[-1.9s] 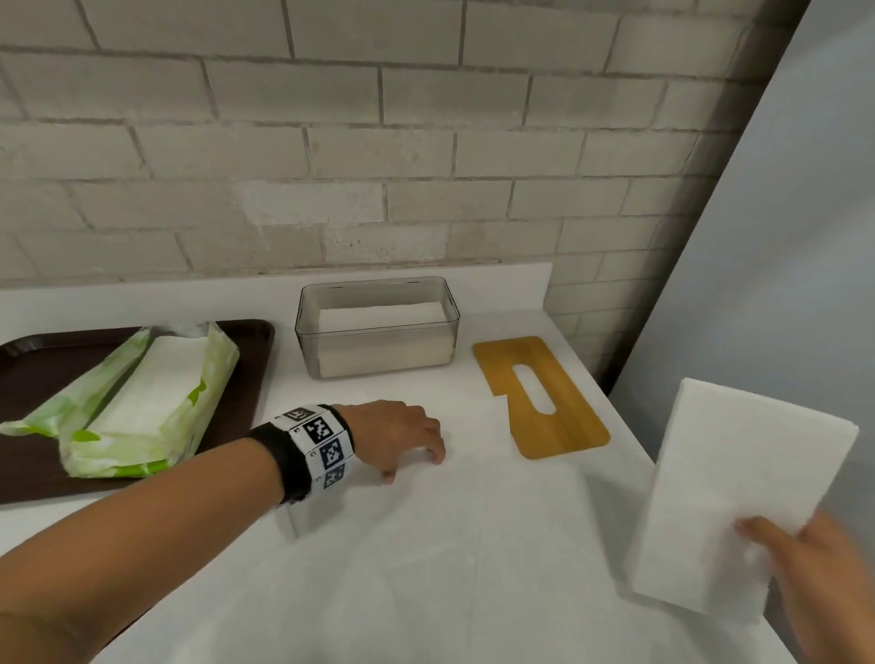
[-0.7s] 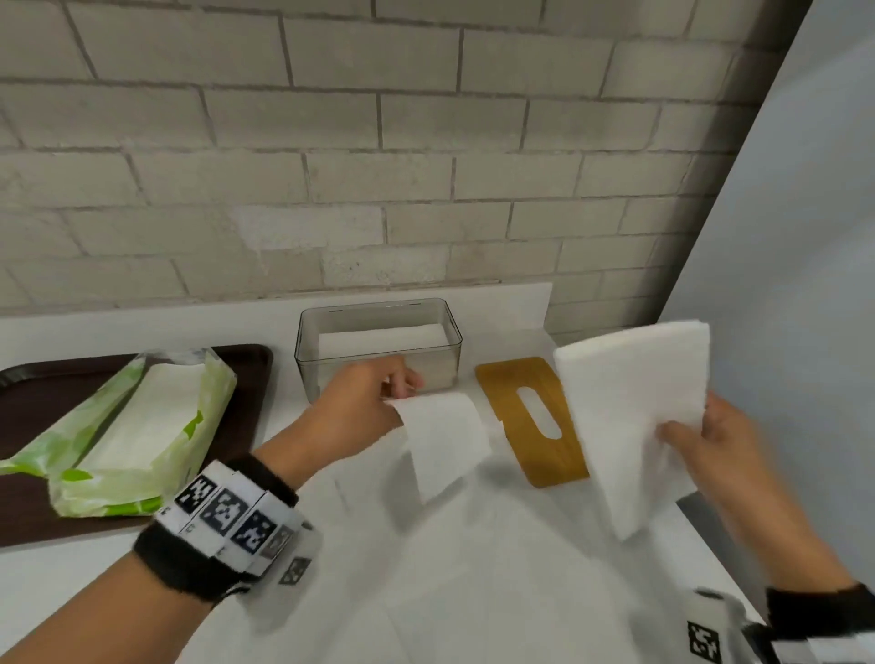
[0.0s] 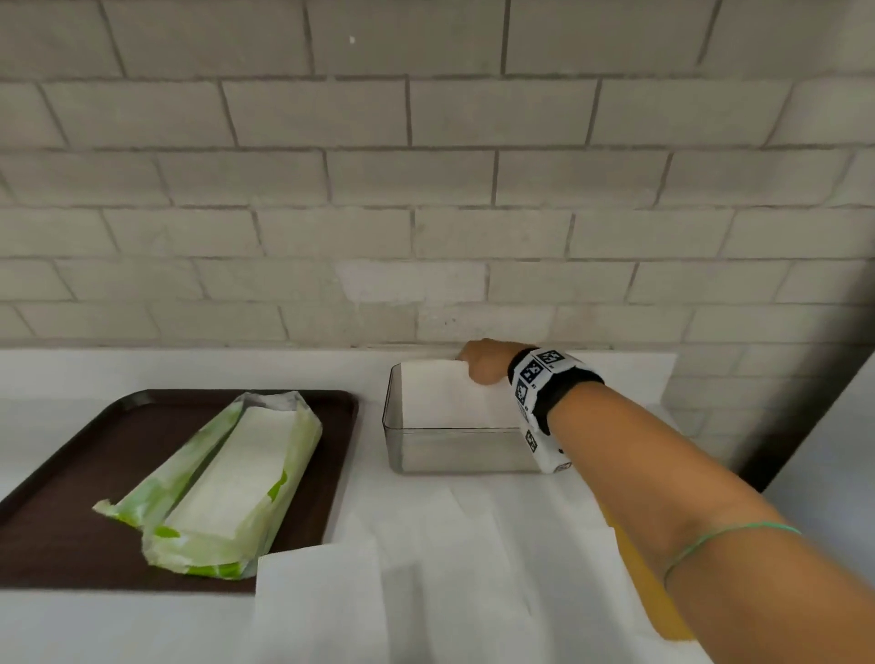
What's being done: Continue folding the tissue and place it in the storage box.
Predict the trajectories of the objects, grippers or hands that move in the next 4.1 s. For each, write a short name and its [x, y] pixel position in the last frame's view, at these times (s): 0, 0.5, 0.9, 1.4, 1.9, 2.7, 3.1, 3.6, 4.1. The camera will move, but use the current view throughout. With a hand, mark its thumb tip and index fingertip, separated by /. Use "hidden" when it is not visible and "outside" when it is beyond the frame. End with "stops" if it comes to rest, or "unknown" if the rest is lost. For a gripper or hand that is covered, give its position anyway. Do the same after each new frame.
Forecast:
white folded tissue stack: [522, 402] [473, 407] [473, 407] hidden hidden hidden hidden hidden hidden
white tissue sheet: hidden [571, 583] [571, 583] [616, 566] hidden hidden hidden hidden hidden

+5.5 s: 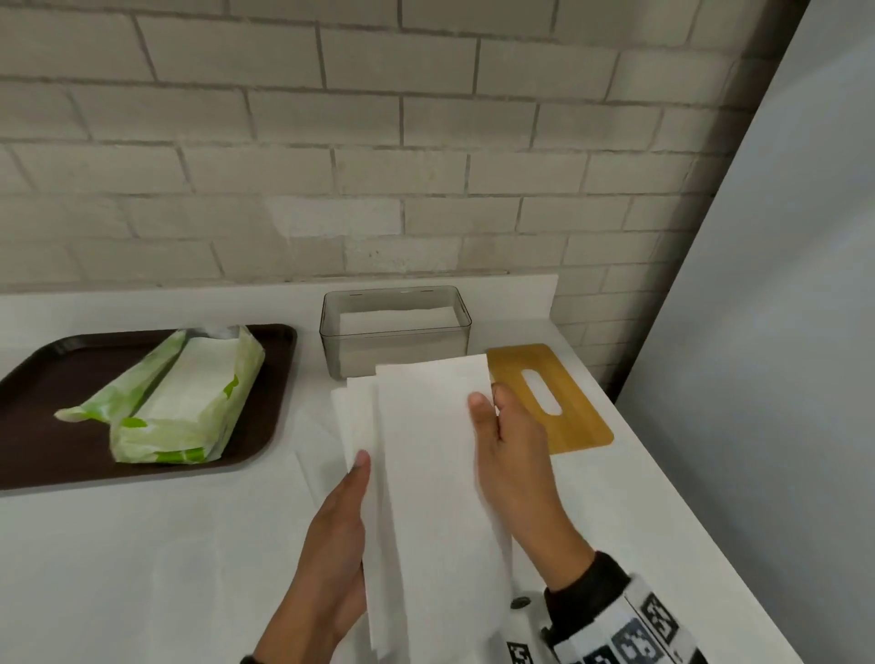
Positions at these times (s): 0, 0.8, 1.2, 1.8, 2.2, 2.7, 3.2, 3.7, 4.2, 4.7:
white folded tissue stack: [431, 507] [403, 462] [390, 501] [393, 513] [393, 508] [431, 527] [412, 496] [401, 513] [382, 538] [405, 518]
white tissue sheet: hidden hidden hidden hidden hidden hidden [538, 556] [533, 520] hidden hidden
left hand: [366, 452]/[396, 460] [399, 438]/[391, 419] [316, 474]/[310, 449] [311, 529]/[325, 492] [314, 504]/[319, 478] [433, 497]/[443, 487] [401, 452]/[402, 449] [385, 477]/[391, 467] [336, 470]/[368, 479] [386, 468]/[400, 469]
right hand: [470, 390]/[471, 418] [404, 440]/[423, 413] [455, 502]/[461, 498] [469, 505]/[456, 475] [469, 507]/[457, 475] [454, 424]/[437, 428] [542, 553]/[570, 491] [523, 460]/[507, 457] [414, 434]/[421, 461] [583, 495]/[611, 478]

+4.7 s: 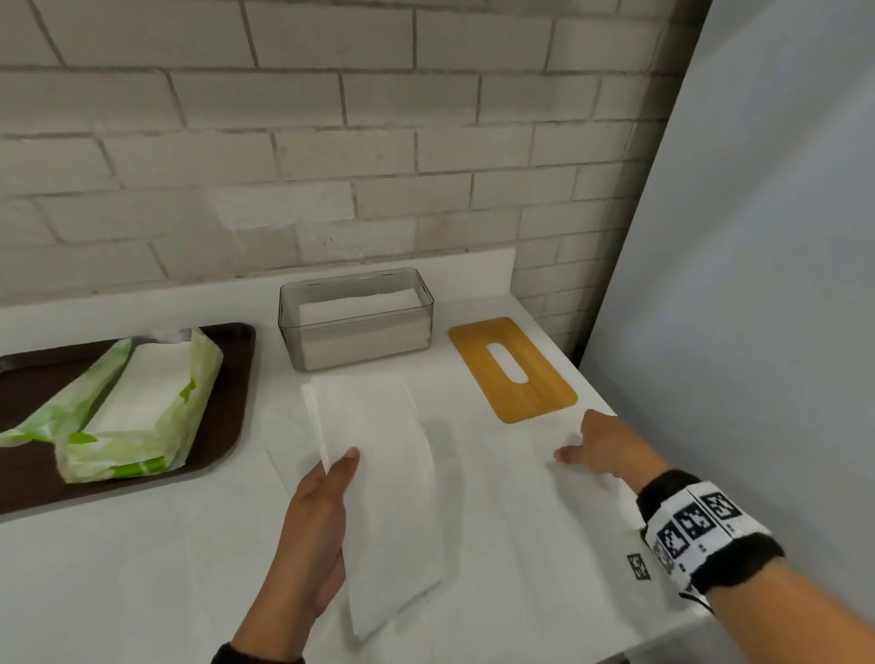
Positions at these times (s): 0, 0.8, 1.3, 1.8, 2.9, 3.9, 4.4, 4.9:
white folded tissue stack: [383, 496] [384, 473] [356, 468] [334, 437] [356, 503] [403, 500] [375, 470] [371, 468]
white tissue sheet: [561, 520] [512, 368] hidden hidden hidden hidden hidden hidden
white tissue sheet: hidden hidden hidden hidden hidden hidden [525, 521] [527, 449]
left hand: [359, 449]/[373, 449] [361, 430]/[375, 429] [325, 417]/[334, 409] [326, 415]/[301, 387] [277, 530]/[286, 504] [395, 465]/[394, 462] [361, 438]/[358, 432] [353, 447]/[357, 432]
right hand: [553, 454]/[577, 435] [543, 335]/[512, 347] [363, 372]/[369, 365] [335, 421]/[354, 373] [427, 497]/[411, 474] [429, 359]/[414, 354] [520, 476]/[555, 438] [509, 402]/[509, 385]

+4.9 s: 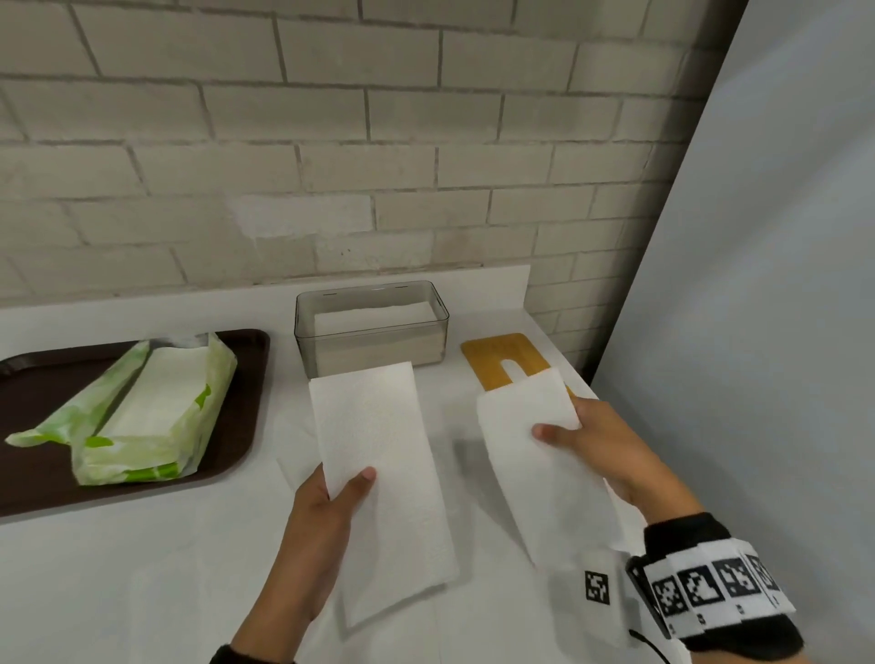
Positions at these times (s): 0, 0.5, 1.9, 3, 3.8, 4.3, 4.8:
white folded tissue stack: [386, 486] [396, 496] [389, 483] [396, 425] [415, 452] [622, 406] [733, 514]
white folded tissue stack: hidden hidden hidden hidden hidden [411, 464] [442, 471]
left hand: [369, 464]/[373, 448] [341, 434]/[356, 435] [305, 513]/[317, 477] [380, 437]/[377, 419] [390, 477]/[387, 437] [385, 448]/[402, 430] [407, 461]/[446, 456]
right hand: [527, 423]/[526, 405] [419, 384]/[422, 417] [465, 475]/[459, 446] [416, 427]/[431, 380] [428, 459]/[426, 421] [629, 416]/[621, 389] [730, 526]/[726, 510]

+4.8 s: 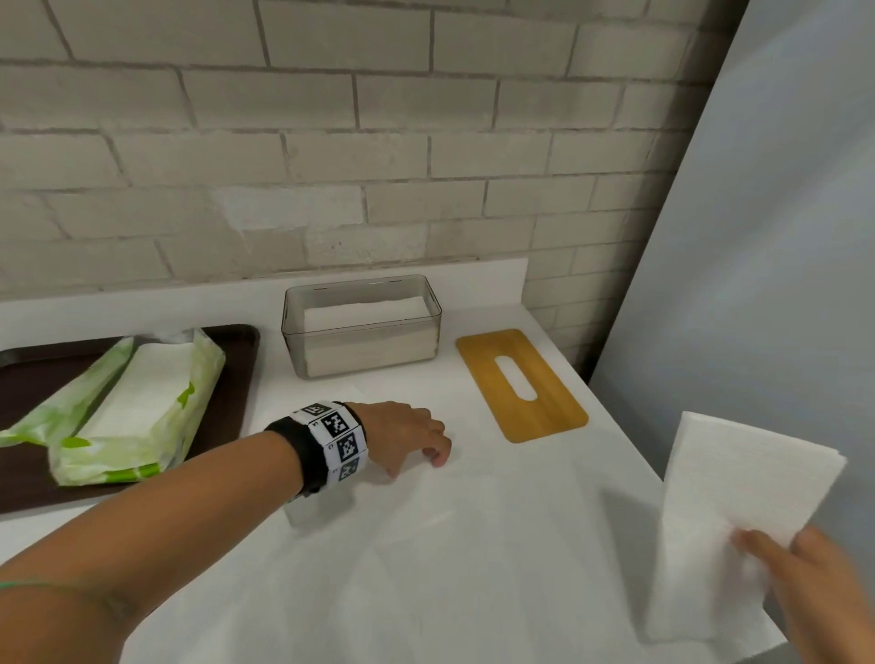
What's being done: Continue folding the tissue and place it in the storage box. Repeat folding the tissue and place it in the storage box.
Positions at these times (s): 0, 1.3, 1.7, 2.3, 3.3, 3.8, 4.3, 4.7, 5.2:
white folded tissue stack: [731, 520] hidden [357, 312] [357, 312] hidden hidden hidden hidden hidden
white folded tissue stack: [431, 472] hidden hidden hidden [291, 516] [293, 540] [251, 549] [314, 523] [345, 512]
white tissue sheet: hidden hidden hidden [404, 444] [369, 415] hidden hidden hidden hidden
white tissue sheet: hidden hidden hidden hidden hidden [460, 554] [460, 546] [386, 477] hidden

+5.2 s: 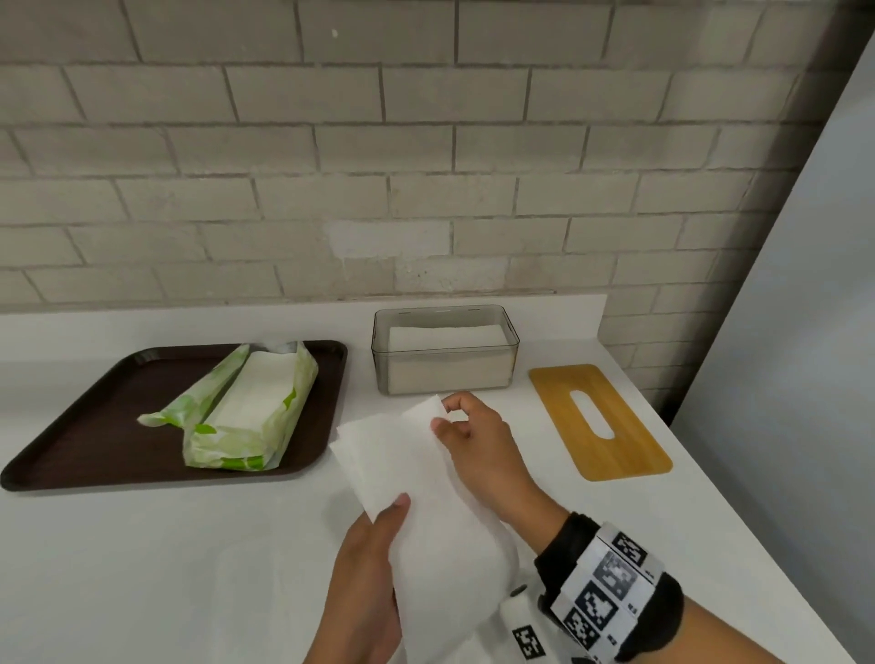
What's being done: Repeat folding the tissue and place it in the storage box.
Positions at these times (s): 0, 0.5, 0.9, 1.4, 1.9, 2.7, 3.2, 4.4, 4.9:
white folded tissue stack: [431, 520] [325, 513] [346, 493] [420, 491] [432, 484] [429, 540] [452, 570] [291, 603] [317, 511]
white tissue sheet: hidden [464, 542] [463, 415] hidden hidden hidden hidden hidden hidden
white tissue sheet: hidden hidden hidden hidden hidden hidden hidden [419, 579] [432, 451]
left hand: [404, 487]/[412, 483] [306, 489]/[318, 477] [331, 468]/[345, 456] [402, 451]/[405, 433] [428, 442]/[417, 421] [349, 554]/[347, 498] [391, 613]/[404, 575] [266, 559]/[283, 551] [279, 482]/[305, 465]
right hand: [437, 410]/[436, 402] [470, 529]/[460, 480] [480, 386]/[465, 380] [437, 418]/[445, 413] [432, 474]/[441, 427] [509, 529]/[502, 492] [498, 474]/[491, 474] [427, 522]/[434, 517] [459, 359]/[455, 383]

